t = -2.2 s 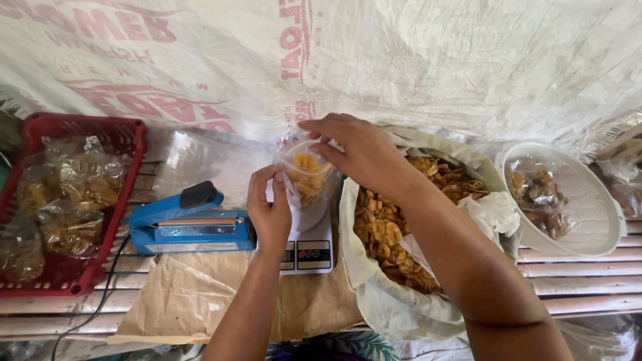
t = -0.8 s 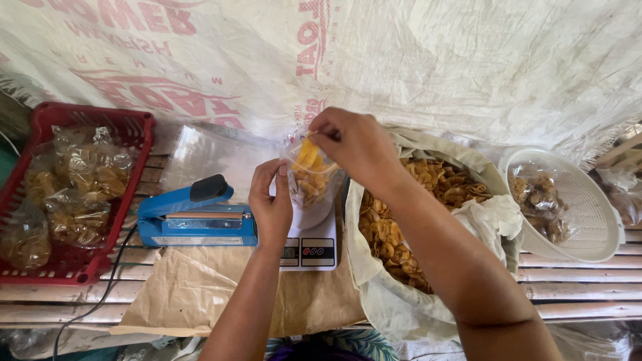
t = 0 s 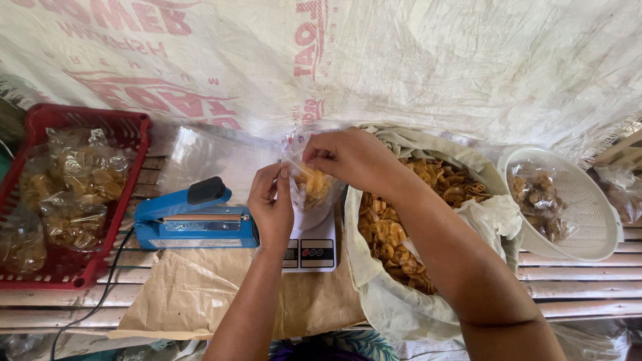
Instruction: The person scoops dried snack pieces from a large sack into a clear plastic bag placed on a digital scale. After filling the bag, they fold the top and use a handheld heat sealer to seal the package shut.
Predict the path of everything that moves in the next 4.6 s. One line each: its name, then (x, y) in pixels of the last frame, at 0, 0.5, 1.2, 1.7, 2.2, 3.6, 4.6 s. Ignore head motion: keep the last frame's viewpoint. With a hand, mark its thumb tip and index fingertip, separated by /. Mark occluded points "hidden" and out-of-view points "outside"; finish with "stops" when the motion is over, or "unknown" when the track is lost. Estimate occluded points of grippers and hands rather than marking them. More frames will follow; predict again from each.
long yellow banana chip: (313, 178) (327, 183) hidden hidden hidden hidden hidden
right hand: (313, 164)/(312, 158) (337, 169)/(323, 172) (390, 165)/(381, 164) (384, 210)/(384, 202) (358, 147)/(361, 139) (385, 193)/(388, 188) (396, 205)/(388, 201)

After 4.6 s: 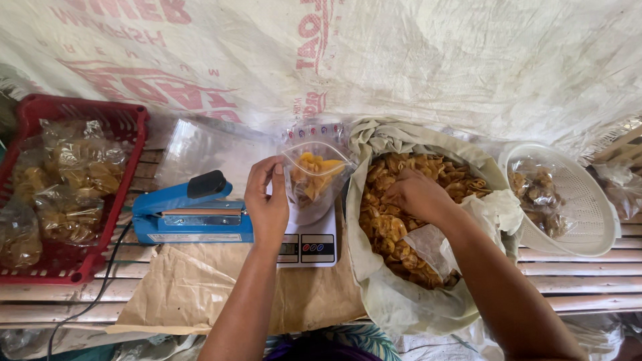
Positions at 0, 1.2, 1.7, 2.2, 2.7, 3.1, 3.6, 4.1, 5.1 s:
right hand: (397, 199)/(388, 195) (412, 162)/(410, 161) (412, 135)/(415, 135) (327, 149)/(327, 133) (418, 201)/(406, 187) (427, 194)/(419, 190) (421, 174)/(420, 176) (383, 228)/(391, 219) (390, 161)/(392, 162)

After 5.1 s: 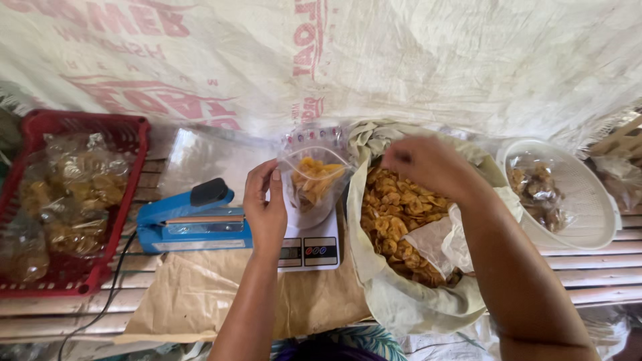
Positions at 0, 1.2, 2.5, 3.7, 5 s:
left hand: (276, 173)/(276, 163) (282, 174)/(284, 165) (281, 173)/(282, 165) (285, 176)/(289, 169) (279, 171)/(283, 165)
right hand: (389, 164)/(391, 166) (406, 151)/(408, 151) (390, 141)/(384, 133) (342, 183)/(337, 176) (345, 164)/(340, 158)

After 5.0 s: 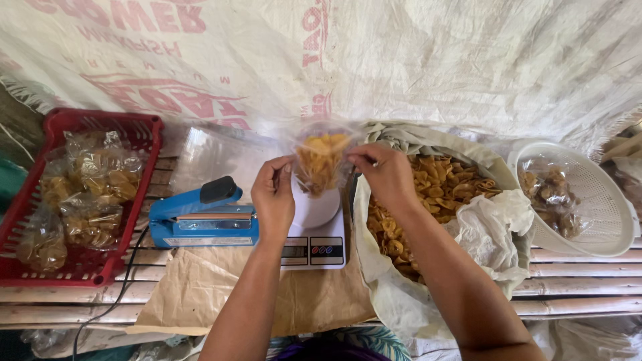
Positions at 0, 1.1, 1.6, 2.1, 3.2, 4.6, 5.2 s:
clear zip bag of banana chips: (321, 160) (311, 172) (312, 176) (312, 178) (314, 178) (308, 176) (306, 177)
long yellow banana chip: hidden (407, 178) (323, 137) hidden hidden hidden hidden
left hand: (287, 166)/(290, 159) (279, 175)/(284, 172) (279, 170)/(282, 161) (277, 170)/(283, 163) (278, 168)/(282, 161) (275, 171)/(278, 164) (270, 173)/(273, 166)
right hand: (353, 158)/(347, 153) (404, 167)/(408, 165) (332, 132)/(325, 119) (314, 133)/(309, 126) (338, 138)/(335, 131) (311, 156)/(314, 152) (371, 126)/(374, 124)

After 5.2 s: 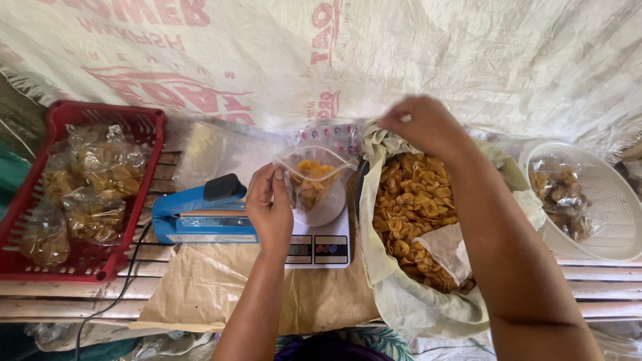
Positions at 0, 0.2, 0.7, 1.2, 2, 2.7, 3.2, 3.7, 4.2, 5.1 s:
long yellow banana chip: hidden hidden (398, 147) (302, 165) hidden hidden hidden hidden hidden hidden
long yellow banana chip: hidden hidden hidden hidden hidden hidden hidden hidden (402, 141) (299, 170)
right hand: (380, 126)/(383, 123) (397, 170)/(389, 163) (411, 130)/(412, 129) (320, 156)/(312, 142) (346, 154)/(332, 157) (363, 160)/(327, 154) (422, 177)/(413, 176) (391, 171)/(397, 161) (416, 135)/(420, 133) (307, 161)/(301, 160)

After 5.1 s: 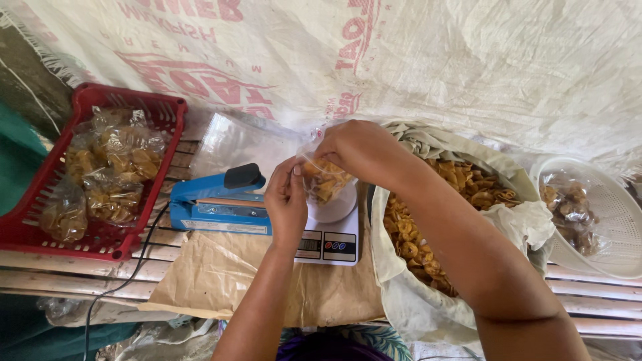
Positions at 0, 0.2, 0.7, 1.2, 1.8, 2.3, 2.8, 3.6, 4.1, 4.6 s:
left hand: (298, 168)/(303, 158) (298, 168)/(302, 158) (296, 169)/(300, 161) (295, 170)/(297, 162) (294, 171)/(296, 161) (291, 172)/(291, 160) (293, 173)/(294, 162) (291, 172)/(293, 160) (289, 171)/(292, 160) (285, 170)/(290, 159)
right hand: (327, 158)/(321, 156) (326, 154)/(322, 153) (423, 184)/(421, 189) (426, 190)/(425, 189) (428, 151)/(425, 146) (397, 137)/(393, 129) (442, 196)/(439, 182) (372, 147)/(365, 136) (425, 209)/(419, 193) (439, 184)/(434, 180)

